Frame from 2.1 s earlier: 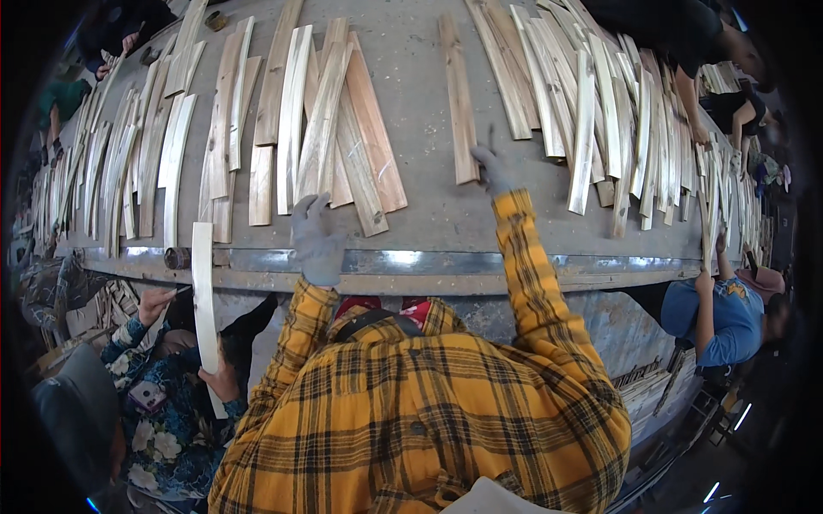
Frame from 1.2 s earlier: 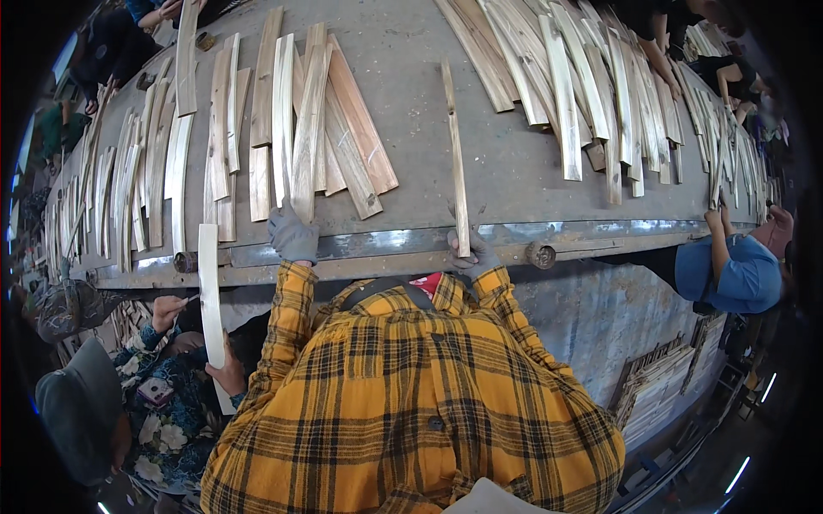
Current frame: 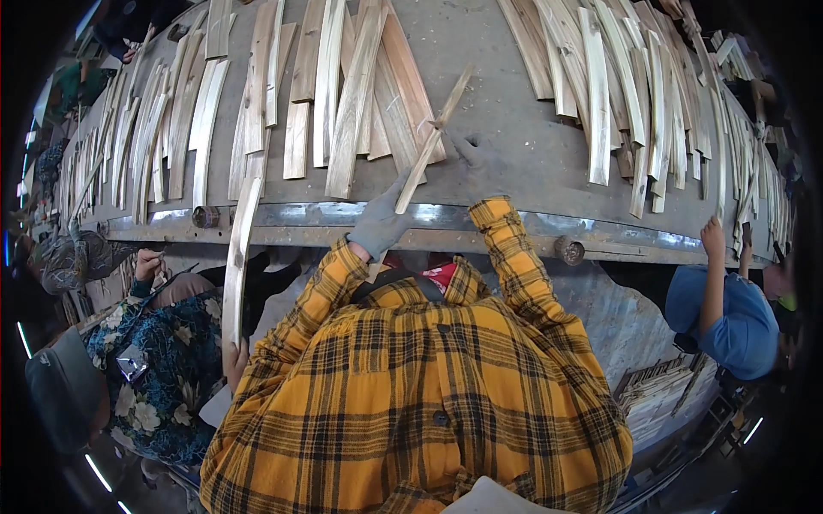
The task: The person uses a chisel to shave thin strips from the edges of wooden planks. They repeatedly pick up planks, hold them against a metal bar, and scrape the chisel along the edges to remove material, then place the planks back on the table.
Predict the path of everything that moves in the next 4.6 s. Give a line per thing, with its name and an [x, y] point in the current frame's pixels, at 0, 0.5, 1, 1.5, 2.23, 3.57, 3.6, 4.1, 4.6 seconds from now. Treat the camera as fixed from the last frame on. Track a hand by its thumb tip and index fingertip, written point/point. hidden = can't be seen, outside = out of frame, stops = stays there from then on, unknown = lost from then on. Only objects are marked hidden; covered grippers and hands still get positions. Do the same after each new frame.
small metal chisel: [444, 134] [454, 138] [448, 136] [454, 139] [453, 140] hidden hidden [480, 191] [523, 140]
tan plank with dark knots: [427, 152] [432, 149] [433, 149] [434, 148] [435, 149] [445, 153] [446, 154] [485, 127] [482, 178]
left hand: [415, 211]/[405, 170] [408, 215]/[404, 169] [406, 215]/[404, 167] [403, 214]/[403, 163] [398, 212]/[402, 162] [425, 179]/[432, 181] [429, 180]/[433, 179] [448, 188]/[444, 152] [452, 213]/[449, 193]
right hand: [465, 154]/[450, 133] [473, 156]/[456, 136] [473, 157]/[452, 135] [476, 158]/[459, 136] [472, 161]/[455, 136] [428, 202]/[432, 186] [430, 205]/[435, 189] [466, 203]/[477, 184] [527, 166]/[530, 147]

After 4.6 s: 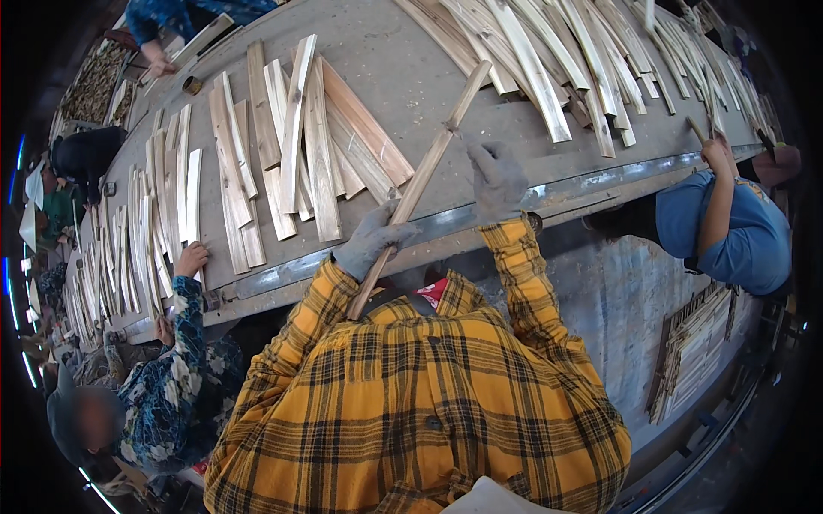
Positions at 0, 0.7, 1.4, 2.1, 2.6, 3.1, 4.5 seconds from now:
small metal chisel: [459, 136] [451, 211] [561, 105] [441, 159] [399, 173] hidden hidden
tan plank with dark knots: [419, 184] [442, 100] [527, 40] [513, 61] [513, 61] hidden hidden
wide pale plank: [318, 150] [318, 150] [311, 135] [375, 169] [374, 163] [537, 18] hidden
whitish plank with a knot: [293, 122] [293, 122] [293, 122] [293, 122] [293, 122] [315, 110] [536, 33]
pinkish knotty plank: hidden hidden hidden [306, 129] [306, 129] [306, 129] [348, 118]
left hand: [415, 230]/[411, 214] [455, 162]/[442, 149] [344, 215]/[306, 193] [366, 227]/[384, 223] [378, 222]/[396, 230] [336, 185]/[310, 166] [377, 173]/[366, 158]
right hand: [474, 160]/[467, 140] [438, 215]/[447, 191] [567, 114]/[582, 97] [435, 176]/[437, 177] [381, 201]/[390, 172] [548, 69]/[568, 51] [505, 83]/[520, 71]

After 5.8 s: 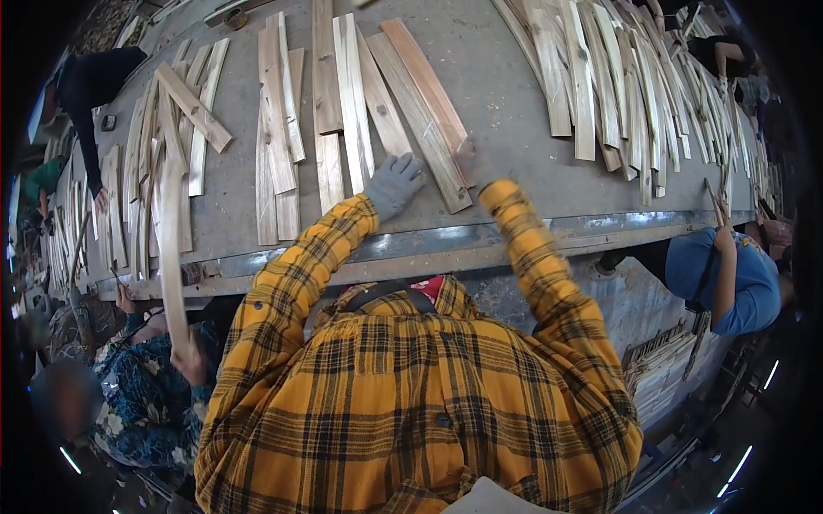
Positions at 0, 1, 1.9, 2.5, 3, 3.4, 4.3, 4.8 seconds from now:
small metal chisel: hidden [463, 166] [468, 171] [471, 175] [450, 157] [488, 177] [503, 251] [436, 219]
pinkish knotty plank: [381, 103] [399, 113] stops
reddish plank: [428, 90] [437, 116] [555, 50] [554, 104] stops
grey-brown plank: [422, 122] [422, 122] [422, 122] [433, 130] [423, 135] [437, 133] [471, 165] [470, 157]
left hand: [411, 189]/[420, 174] [461, 217]/[439, 207] [399, 189]/[393, 175] [423, 203]/[429, 201] [429, 232]/[417, 192] [420, 225]/[410, 193] [428, 247]/[421, 213] [443, 235]/[438, 212]
right hand: [469, 150]/[475, 140] [443, 181]/[454, 171] [550, 128]/[569, 120] [454, 191]/[451, 189] [431, 174]/[428, 170] [484, 196]/[485, 184] [513, 263]/[508, 256] [460, 241]/[457, 223]

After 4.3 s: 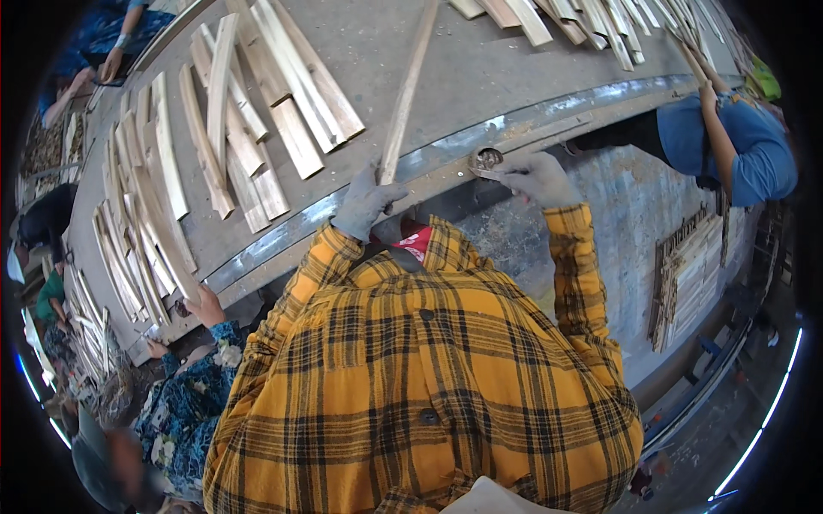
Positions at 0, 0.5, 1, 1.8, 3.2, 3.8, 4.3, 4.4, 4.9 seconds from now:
small metal chisel: [489, 170] [399, 158] [404, 166] [409, 154] [384, 58] hidden hidden hidden hidden
pinkish knotty plank: [320, 69] [320, 69] [320, 69] [320, 69] [320, 69] [320, 69] [320, 69] [320, 69] [378, 31]
grey-brown plank: [409, 90] [405, 81] [408, 81] [416, 86] outside stops
cream-white plank: [300, 77] [300, 77] [300, 77] [300, 77] [350, 39] [369, 91] [398, 75] [421, 57] outside
brown plank: [262, 58] [262, 58] [262, 58] [262, 58] [262, 58] [262, 58] [262, 58] [274, 9] [288, 23]
left hand: [403, 189]/[387, 154] [412, 174]/[402, 149] [414, 176]/[402, 151] [402, 180]/[387, 142] [294, 81]/[282, 65] [368, 96]/[385, 90] [372, 89]/[367, 80] [354, 74]/[337, 64] [325, 80]/[283, 66]
right hand: [503, 182]/[496, 174] [434, 175]/[423, 157] [438, 176]/[428, 158] [439, 168]/[426, 152] [384, 90]/[401, 74] [405, 133]/[394, 138] [436, 126]/[428, 127] [458, 102]/[454, 102] [430, 91]/[454, 71]

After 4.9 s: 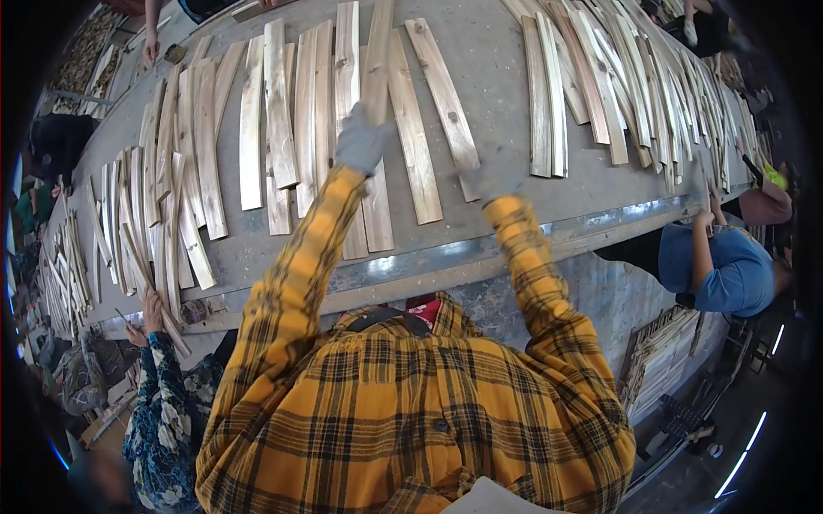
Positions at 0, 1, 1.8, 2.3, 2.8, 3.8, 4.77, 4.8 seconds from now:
small metal chisel: hidden [432, 151] [429, 163] [495, 203] [503, 257] [473, 180] stops
pinkish knotty plank: [447, 107] [407, 200] [416, 195] [427, 198] [443, 216] [439, 218] [440, 200] [439, 200]
brown plank: [375, 71] [355, 141] stops
left hand: [384, 130]/[350, 102] [374, 280]/[370, 234] [366, 281]/[368, 236] [363, 286]/[370, 242] [363, 282]/[381, 243] [366, 293]/[384, 267] [359, 290]/[373, 249] [357, 290]/[372, 248]
right hand: [466, 165]/[492, 153] [442, 175]/[438, 151] [454, 183]/[434, 164] [503, 219]/[498, 204] [513, 261]/[512, 263] [481, 200]/[485, 184] [489, 198]/[484, 187] [487, 201]/[482, 190]

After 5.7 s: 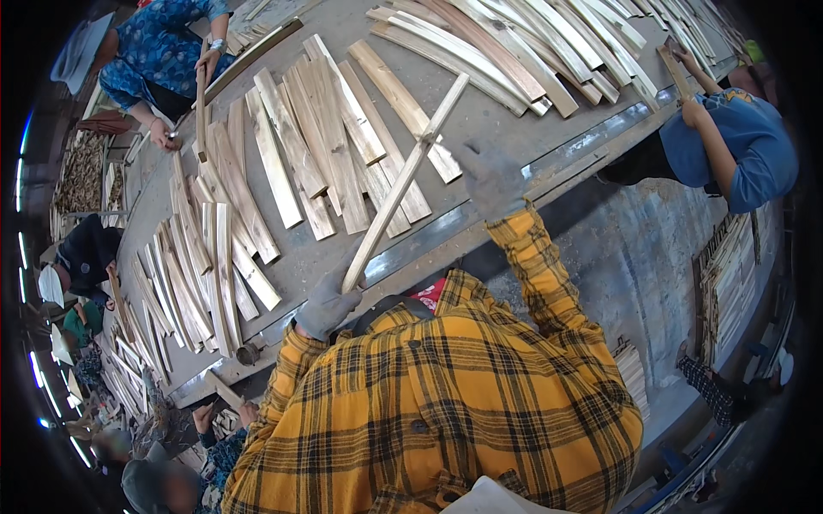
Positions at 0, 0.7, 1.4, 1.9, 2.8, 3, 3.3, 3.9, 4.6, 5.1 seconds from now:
small metal chisel: [441, 145] [465, 126] [474, 96] [462, 110] [408, 149] [408, 164] [464, 135] [447, 148] [427, 163] [390, 126]
pinkish knotty plank: [401, 184] [323, 210] [382, 110] [347, 127] [284, 172] [295, 162] [368, 116] [444, 20] stops
brown plank: [337, 145] [337, 145] [337, 145] [337, 145] [337, 145] [337, 145] [337, 145] [328, 112] [330, 154] [330, 154]
yellowish plank: [403, 108] [403, 108] [403, 108] [403, 108] [403, 108] [403, 108] [403, 108] [417, 70] [367, 162] [356, 237]
left hand: [359, 296]/[364, 251] [341, 247]/[375, 250] [427, 187]/[440, 182] [438, 203]/[443, 193] [398, 222]/[410, 213] [401, 221]/[411, 214] [451, 200]/[456, 193] [373, 189]/[337, 170] [393, 234]/[393, 217] [362, 324]/[360, 297]
right hand: [462, 160]/[444, 147] [469, 147]/[463, 150] [456, 116]/[429, 112] [440, 131]/[434, 116] [435, 163]/[417, 149] [434, 171]/[418, 153] [444, 138]/[443, 124] [465, 140]/[483, 120] [429, 184]/[425, 167] [411, 142]/[397, 125]

